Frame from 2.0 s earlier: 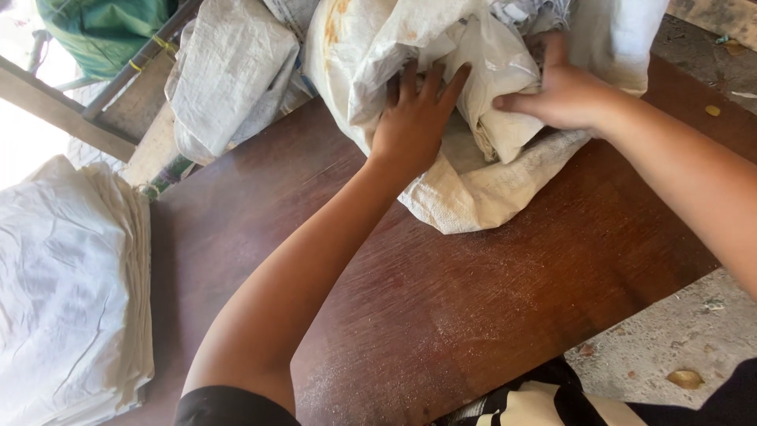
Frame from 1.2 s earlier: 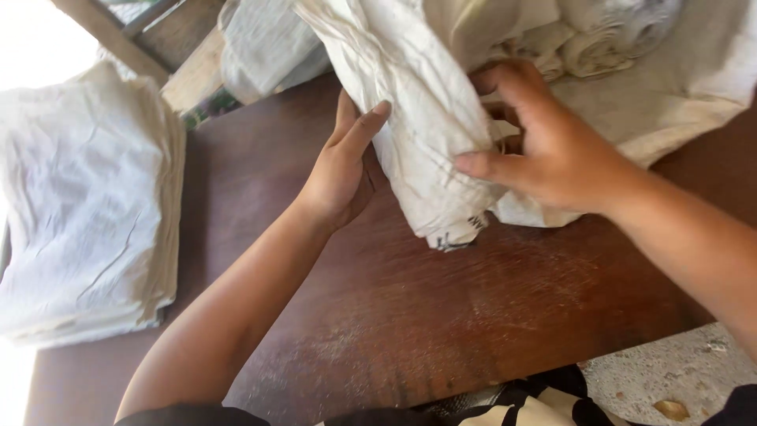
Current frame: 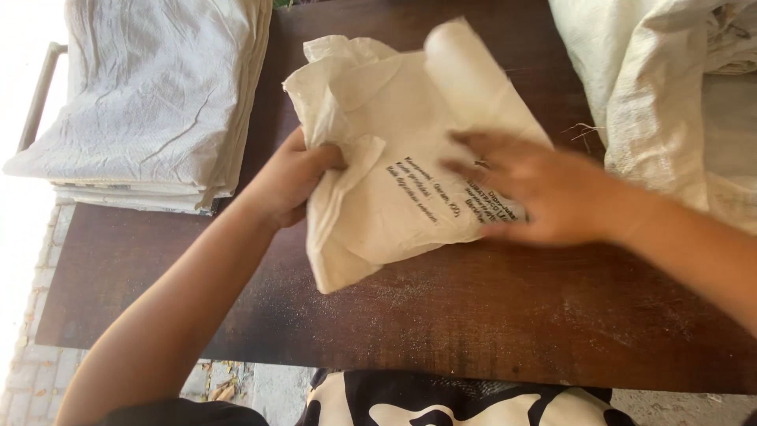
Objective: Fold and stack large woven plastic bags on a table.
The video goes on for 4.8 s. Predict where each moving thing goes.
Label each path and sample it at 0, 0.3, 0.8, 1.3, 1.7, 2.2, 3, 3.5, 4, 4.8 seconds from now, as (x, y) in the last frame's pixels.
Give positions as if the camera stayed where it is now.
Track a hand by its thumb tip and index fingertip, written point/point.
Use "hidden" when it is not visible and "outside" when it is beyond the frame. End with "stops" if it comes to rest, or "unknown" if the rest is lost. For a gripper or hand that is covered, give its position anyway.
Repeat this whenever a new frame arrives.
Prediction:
white woven bag with blue print: (408, 160) (422, 141) (421, 138) (459, 120) (437, 125) (452, 134) (371, 164) (422, 156) (419, 163) (414, 176)
left hand: (344, 156)/(353, 133) (310, 141)/(308, 107) (398, 254)/(415, 199) (381, 138)/(396, 100) (458, 230)/(453, 167) (429, 178)/(436, 155) (202, 16)/(205, 21) (397, 178)/(386, 108) (405, 184)/(398, 117) (355, 316)/(353, 255)
right hand: (476, 235)/(438, 165) (537, 171)/(548, 119) (573, 164)/(555, 122) (507, 352)/(455, 295) (541, 236)/(519, 217) (511, 291)/(482, 259) (488, 312)/(470, 269) (525, 351)/(491, 312) (520, 362)/(500, 323) (523, 335)/(509, 295)

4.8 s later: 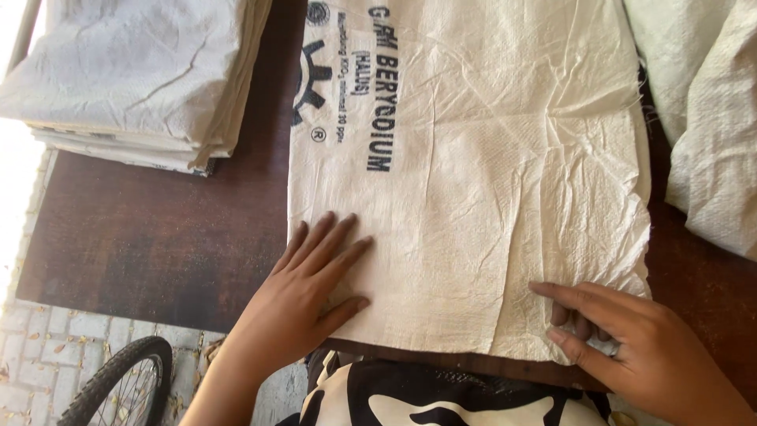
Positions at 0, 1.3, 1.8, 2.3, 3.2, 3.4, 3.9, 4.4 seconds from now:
white woven bag with blue print: (467, 160) (538, 160) stops
plain white woven bag: hidden hidden outside outside (448, 127) (490, 168) (508, 189) (470, 141)
left hand: (373, 306)/(376, 239) (350, 286)/(344, 240) (350, 288)/(345, 241) (394, 303)/(421, 247) (394, 145)/(389, 80) (413, 166)/(455, 93) (438, 229)/(484, 162) (349, 34)/(345, 25)

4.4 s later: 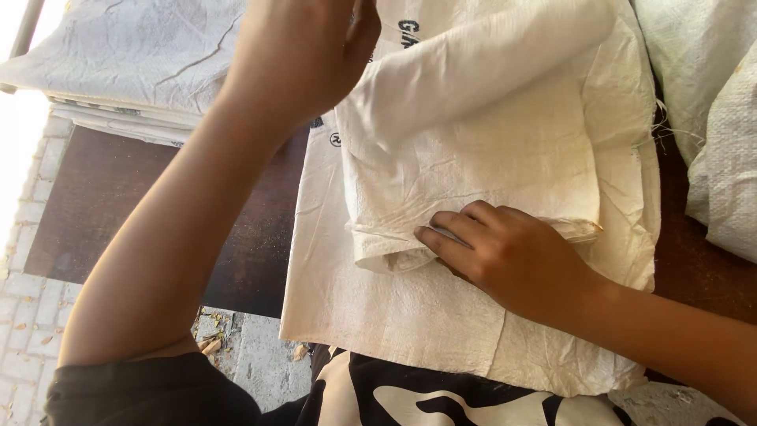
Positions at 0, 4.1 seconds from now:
plain white woven bag: (473, 136) (476, 79)
left hand: (361, 30)/(357, 22) (320, 138)/(342, 110)

